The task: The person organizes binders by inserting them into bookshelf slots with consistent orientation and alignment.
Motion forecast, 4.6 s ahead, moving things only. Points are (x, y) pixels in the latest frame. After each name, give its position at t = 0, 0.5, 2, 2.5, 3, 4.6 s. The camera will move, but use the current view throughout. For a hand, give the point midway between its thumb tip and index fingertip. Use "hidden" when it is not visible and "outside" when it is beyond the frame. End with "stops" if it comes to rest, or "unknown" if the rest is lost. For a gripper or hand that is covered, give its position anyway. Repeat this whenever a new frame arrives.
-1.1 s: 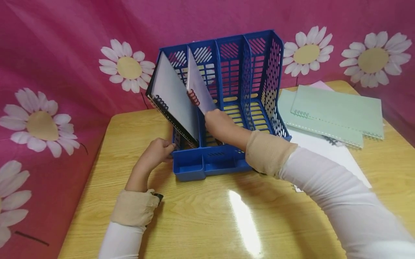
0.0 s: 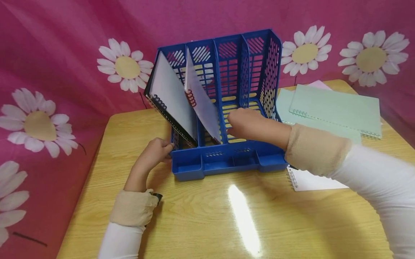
green spiral notebook: (336, 110) (336, 110) hidden (336, 102) stops
right hand: (233, 133) (277, 120) unknown

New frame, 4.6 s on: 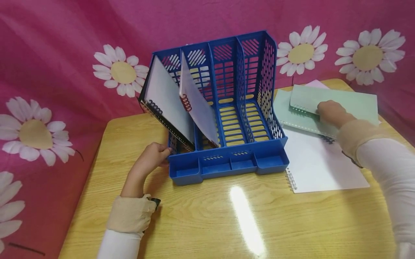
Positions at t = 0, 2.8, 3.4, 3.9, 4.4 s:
green spiral notebook: (334, 102) hidden (284, 76) (233, 75) (223, 72)

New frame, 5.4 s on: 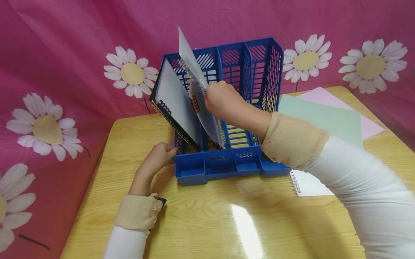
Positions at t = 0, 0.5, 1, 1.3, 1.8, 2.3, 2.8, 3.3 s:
green spiral notebook: (196, 74) (199, 80) (204, 91) (205, 90) (204, 93) (205, 97) (207, 103) (207, 103)
right hand: (211, 98) (212, 103) (215, 119) (215, 119) (215, 123) (216, 133) (230, 140) (268, 128)

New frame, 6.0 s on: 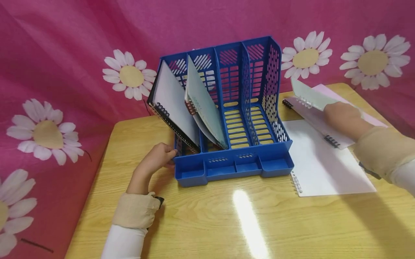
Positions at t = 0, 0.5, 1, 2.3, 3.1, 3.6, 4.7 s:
green spiral notebook: (320, 101) (334, 90) hidden (294, 84) (239, 76) (232, 87) (231, 94)
right hand: (328, 118) (343, 106) unknown

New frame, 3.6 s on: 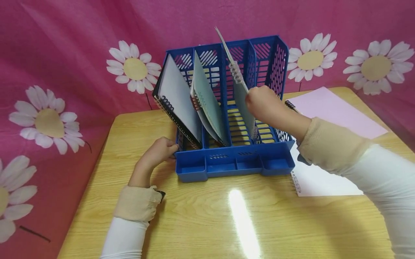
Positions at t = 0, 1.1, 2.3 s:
green spiral notebook: (239, 85) (236, 92) (237, 102)
right hand: (253, 104) (245, 120) (270, 110)

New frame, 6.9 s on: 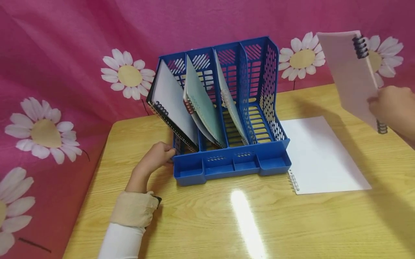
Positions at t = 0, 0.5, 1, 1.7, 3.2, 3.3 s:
pink notebook with black rings: (353, 78) (353, 64) (340, 70) (284, 71) (226, 78) (225, 79)
right hand: (369, 102) (368, 93) (353, 105) (304, 109) (242, 112) (241, 115)

